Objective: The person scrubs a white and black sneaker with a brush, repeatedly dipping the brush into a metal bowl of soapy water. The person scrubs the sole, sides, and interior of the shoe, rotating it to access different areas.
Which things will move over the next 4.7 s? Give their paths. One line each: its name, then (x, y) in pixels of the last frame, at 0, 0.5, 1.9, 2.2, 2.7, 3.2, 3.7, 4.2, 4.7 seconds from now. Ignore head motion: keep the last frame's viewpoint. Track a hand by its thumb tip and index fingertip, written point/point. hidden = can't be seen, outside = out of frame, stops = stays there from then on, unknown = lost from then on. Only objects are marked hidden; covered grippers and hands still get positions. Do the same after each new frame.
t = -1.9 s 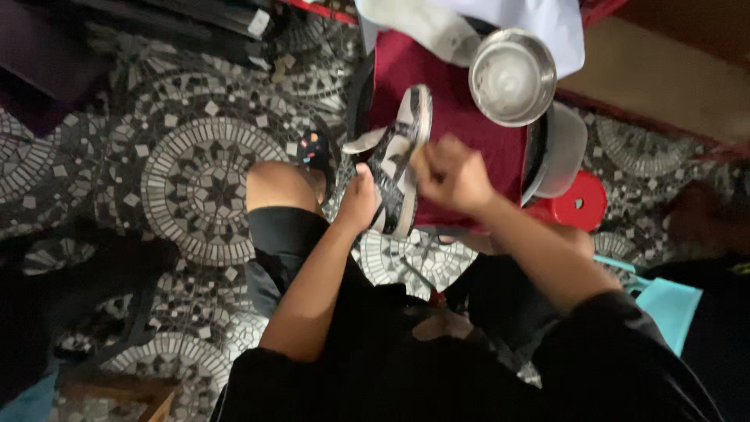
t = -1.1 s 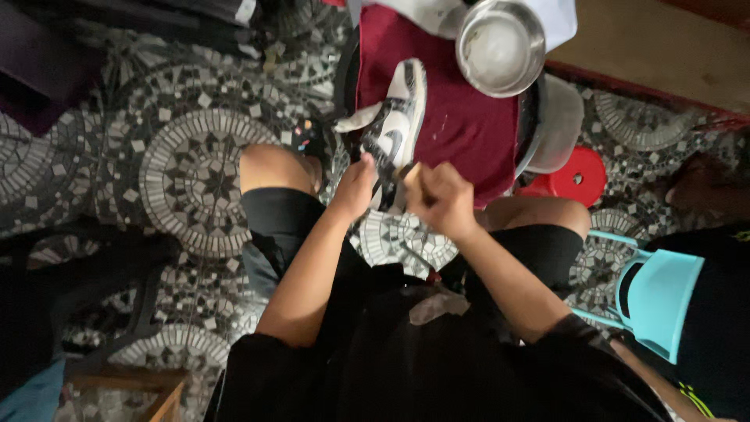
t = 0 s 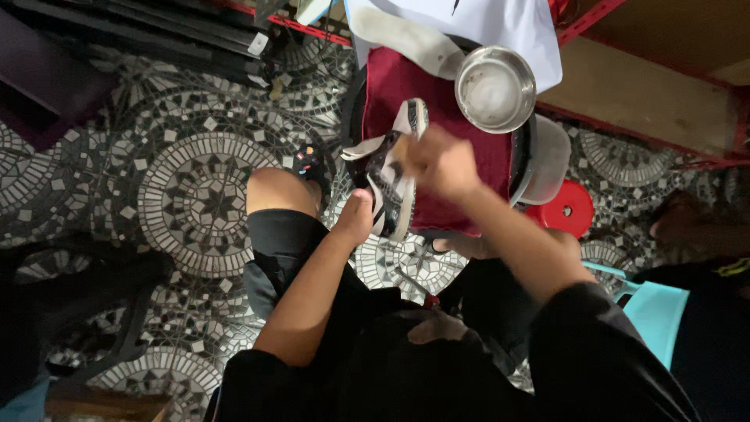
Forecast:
white and black sneaker: (393, 168) (395, 167) (441, 172) (436, 176) (424, 179) (443, 172) (438, 171) (435, 171) (432, 173)
wooden scrub brush: (404, 151) (397, 154) (504, 189) (500, 183) (483, 137) (501, 126) (509, 83) (510, 79) (516, 88)
left hand: (364, 187)/(379, 193) (379, 204)/(376, 197) (444, 175)/(435, 145) (443, 155)/(443, 145) (445, 116)/(433, 112) (443, 144)/(432, 140) (423, 255)/(412, 203) (420, 243)/(417, 201) (416, 248)/(414, 197)
right hand: (400, 173)/(411, 164) (398, 168)/(411, 165) (520, 190)/(513, 182) (473, 181)/(489, 186) (466, 134)/(470, 134) (485, 117)/(489, 129) (507, 97)/(522, 101) (504, 86)/(514, 79) (523, 90)/(542, 58)

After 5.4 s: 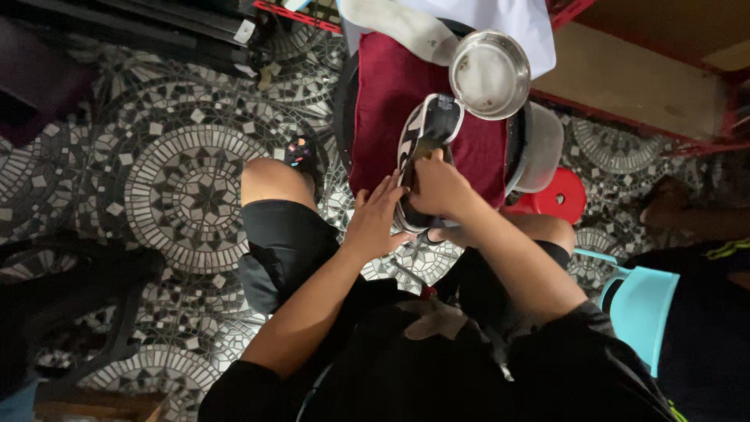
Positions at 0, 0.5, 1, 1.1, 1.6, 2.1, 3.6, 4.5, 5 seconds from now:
wooden scrub brush: (431, 162) (420, 186) (422, 165) (418, 182) (417, 170) (418, 178) (421, 181) (420, 170) (437, 170)
right hand: (412, 196)/(420, 174) (430, 211)/(428, 176) (428, 196)/(429, 161) (425, 213)/(426, 180) (421, 197)/(423, 164) (425, 208)/(429, 180) (431, 208)/(435, 182) (432, 194)/(430, 171) (458, 176)/(437, 140)

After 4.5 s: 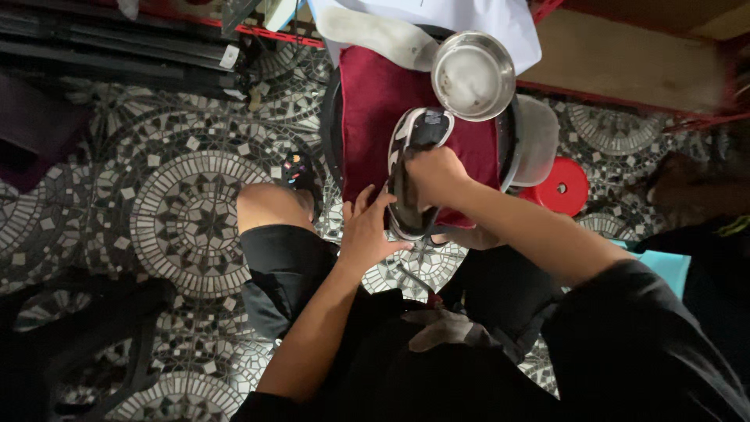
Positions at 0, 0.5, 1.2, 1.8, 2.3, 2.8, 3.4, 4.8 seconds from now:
wooden scrub brush: (411, 182) (426, 183) (533, 101) (479, 66) (476, 69) (497, 53) (410, 181) hidden
left hand: (410, 248)/(394, 200) (412, 251)/(395, 198) (406, 205)/(382, 174) (402, 197)/(387, 185) (396, 192)/(388, 190) (381, 189)/(383, 196) (382, 190)/(381, 165) (381, 193)/(388, 182)
right hand: (426, 205)/(421, 182) (447, 189)/(424, 152) (555, 98)/(521, 89) (478, 79)/(492, 79) (473, 77)/(478, 75) (494, 60)/(505, 50) (410, 186)/(408, 182) (396, 186)/(398, 178)

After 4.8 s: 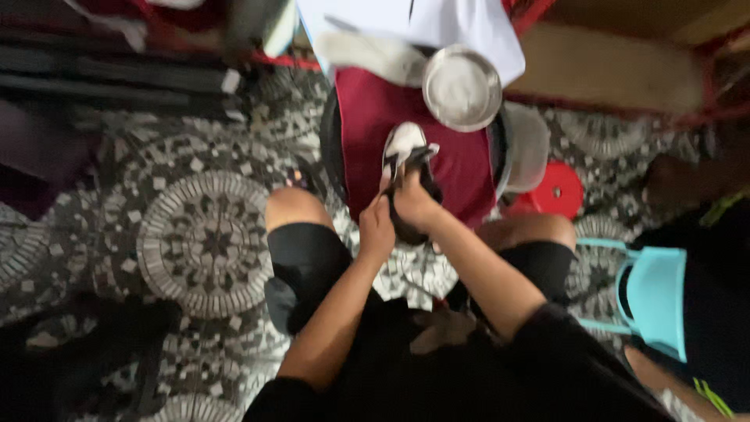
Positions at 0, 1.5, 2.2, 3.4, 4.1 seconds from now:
white and black sneaker: (408, 176) (417, 176) (432, 176) (411, 186) (435, 177)
wooden scrub brush: hidden hidden (447, 211) (489, 186) (494, 183)
left hand: (386, 191)/(392, 182) (385, 191)/(396, 181) (436, 173)/(423, 150) (410, 165)/(410, 145) (408, 166)/(396, 172)
right hand: (399, 188)/(400, 180) (395, 197)/(393, 189) (454, 205)/(444, 194) (501, 185)/(481, 173) (506, 179)/(490, 169)

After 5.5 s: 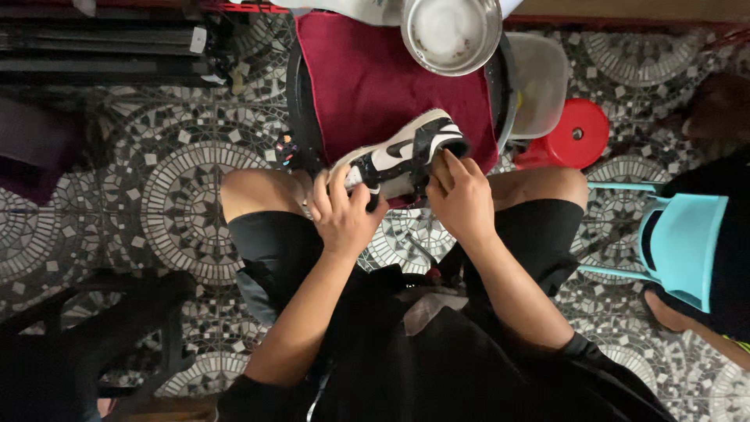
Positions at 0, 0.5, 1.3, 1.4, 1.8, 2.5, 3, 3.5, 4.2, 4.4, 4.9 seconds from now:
wooden scrub brush: (442, 169) (427, 193) (411, 196) (424, 183) (422, 185) (422, 180) (410, 187) (424, 176) (421, 180) (417, 183) (424, 178)
left hand: (376, 189)/(360, 201) (411, 184)/(420, 142) (403, 176)/(412, 144) (403, 173)/(411, 142) (401, 173)/(411, 143) (405, 172)/(410, 139) (414, 170)/(409, 138) (406, 169)/(411, 139) stops
right hand: (435, 180)/(444, 151) (421, 200)/(422, 187) (394, 208)/(407, 208) (423, 185)/(433, 177) (428, 186)/(432, 189) (418, 191)/(430, 187) (405, 198)/(413, 192) (419, 174)/(429, 175) (428, 199)/(431, 192) (423, 204)/(423, 195) (431, 194)/(434, 187)

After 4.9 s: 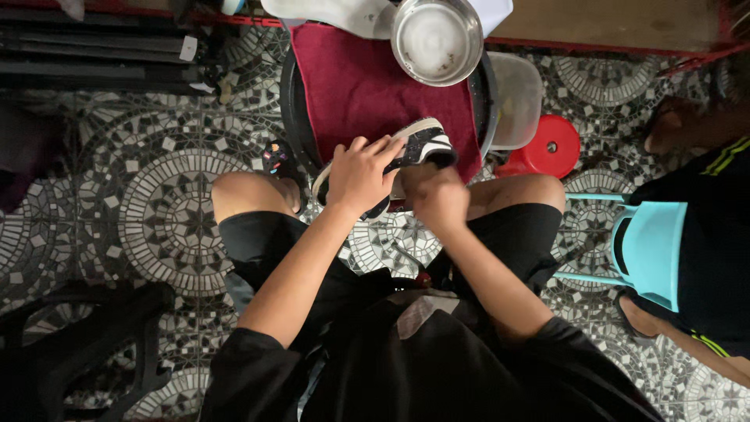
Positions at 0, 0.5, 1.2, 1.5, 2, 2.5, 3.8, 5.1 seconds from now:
white and black sneaker: (394, 161) (391, 158) (378, 152) (378, 152) (378, 154) (379, 152) (377, 146) (364, 148)
wooden scrub brush: (412, 182) (441, 173) (486, 16) (464, 9) (448, 27) (454, 14) (384, 162) (382, 143)
left hand: (396, 167)/(401, 142) (394, 165)/(398, 132) (414, 194)/(394, 161) (393, 174)/(393, 172) (395, 169)/(392, 173) (426, 183)/(390, 160) (371, 187)/(357, 135) (370, 184)/(343, 133)
right hand: (419, 196)/(422, 190) (444, 174)/(445, 158) (484, 23)/(479, 16) (462, 24)/(472, 20) (454, 42)/(451, 29) (449, 20)/outside (401, 167)/(393, 161) (401, 147)/(403, 140)

